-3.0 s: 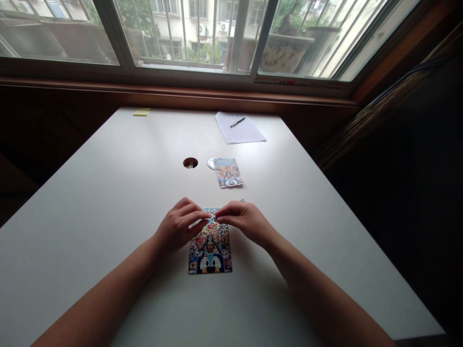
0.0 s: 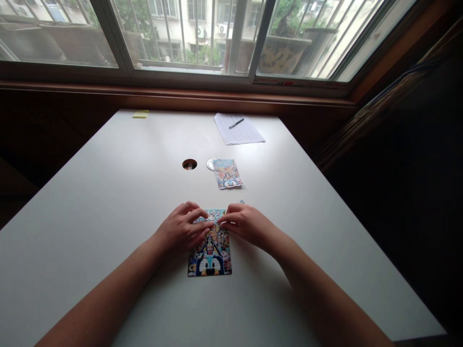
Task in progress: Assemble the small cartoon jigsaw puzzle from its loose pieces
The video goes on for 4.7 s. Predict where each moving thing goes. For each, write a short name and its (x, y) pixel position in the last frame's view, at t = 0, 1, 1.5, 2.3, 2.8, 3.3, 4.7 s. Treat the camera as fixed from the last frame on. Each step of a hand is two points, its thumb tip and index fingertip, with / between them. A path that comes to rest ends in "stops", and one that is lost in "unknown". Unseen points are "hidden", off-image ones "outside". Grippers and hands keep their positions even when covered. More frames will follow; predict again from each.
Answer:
light blue puzzle piece: (242, 201) (242, 201) (242, 201) (242, 201) (239, 206) (237, 207) (225, 212)
left hand: (206, 230)/(216, 225) (209, 232)/(220, 224) (207, 230)/(219, 224) (187, 205)/(194, 205) (183, 200)/(189, 200) (182, 201)/(189, 201) (191, 212)/(197, 211)
right hand: (224, 225)/(219, 225) (232, 215)/(226, 214) (248, 215)/(242, 214) (254, 207)/(250, 205) (250, 207)/(242, 205) (243, 207)/(238, 205) (229, 211)/(229, 210)

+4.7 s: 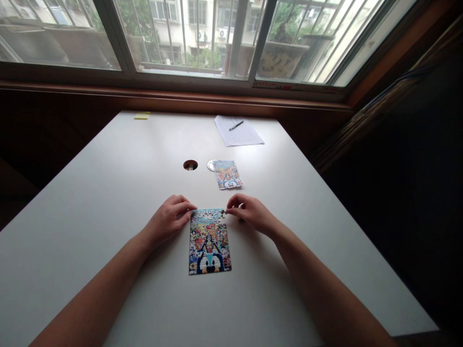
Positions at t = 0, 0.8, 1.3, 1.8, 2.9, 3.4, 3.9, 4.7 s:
light blue puzzle piece: (226, 211) (206, 213) (205, 214) (205, 215) hidden hidden hidden hidden
left hand: (191, 212)/(198, 211) (194, 216)/(200, 213) (195, 216)/(202, 214) (195, 219)/(205, 217) (195, 220)/(207, 215) (198, 228)/(215, 224) (202, 231)/(216, 225) (203, 232)/(215, 224)
right hand: (229, 211)/(229, 210) (213, 212)/(212, 212) (214, 214)/(210, 214) (213, 214)/(212, 213) (246, 210)/(242, 211) (246, 225)/(240, 217) stops

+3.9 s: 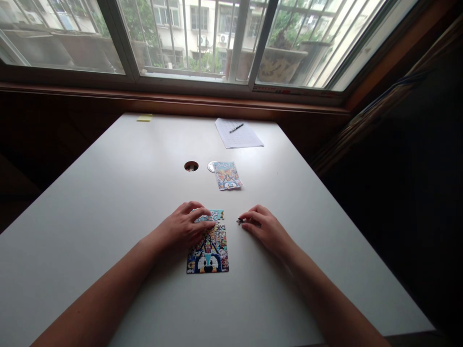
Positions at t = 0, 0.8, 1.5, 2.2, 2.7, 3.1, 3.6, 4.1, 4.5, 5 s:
dark multicolored puzzle piece: (239, 221) (240, 222) (237, 228) (224, 217) (221, 218) (221, 220) stops
right hand: (244, 224)/(240, 220) (244, 225)/(240, 221) (242, 229)/(241, 228) (226, 217)/(225, 217) (224, 220)/(223, 221) (223, 219)/(225, 220) (222, 217)/(225, 216) (222, 218)/(226, 218) (224, 220)/(225, 219) (221, 217)/(226, 218)

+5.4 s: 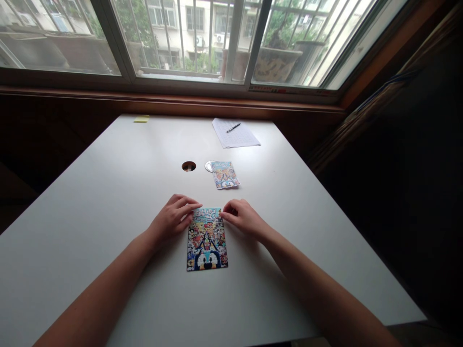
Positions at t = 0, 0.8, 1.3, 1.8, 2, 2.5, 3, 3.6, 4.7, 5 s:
small cartoon jigsaw puzzle: (207, 238) (207, 238) (207, 238) (207, 238) (207, 237) (201, 228) (197, 228) (190, 218) (190, 203) (189, 204)
left hand: (192, 213)/(203, 207) (191, 212)/(196, 201) (191, 212)/(196, 202) (189, 209)/(194, 201) (187, 207)/(192, 201) (184, 203)/(188, 203) (181, 200)/(181, 203) (168, 194)/(170, 191) (171, 199)/(176, 190) (170, 199)/(174, 189)
right hand: (222, 214)/(225, 216) (219, 228)/(223, 217) (219, 230)/(223, 218) (227, 229)/(229, 220) (228, 255)/(228, 231) (218, 254)/(220, 225) (214, 250)/(214, 221) (206, 238)/(213, 209) unknown

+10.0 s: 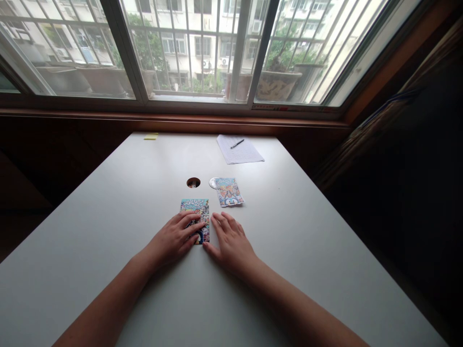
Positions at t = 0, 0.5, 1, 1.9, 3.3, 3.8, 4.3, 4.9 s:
small cartoon jigsaw puzzle: (193, 221) (193, 221) (194, 221) (198, 229) (202, 235) stops
left hand: (196, 236)/(207, 224) (196, 236)/(207, 224) (196, 236)/(207, 225) (197, 244)/(211, 237) (196, 249)/(213, 242) stops

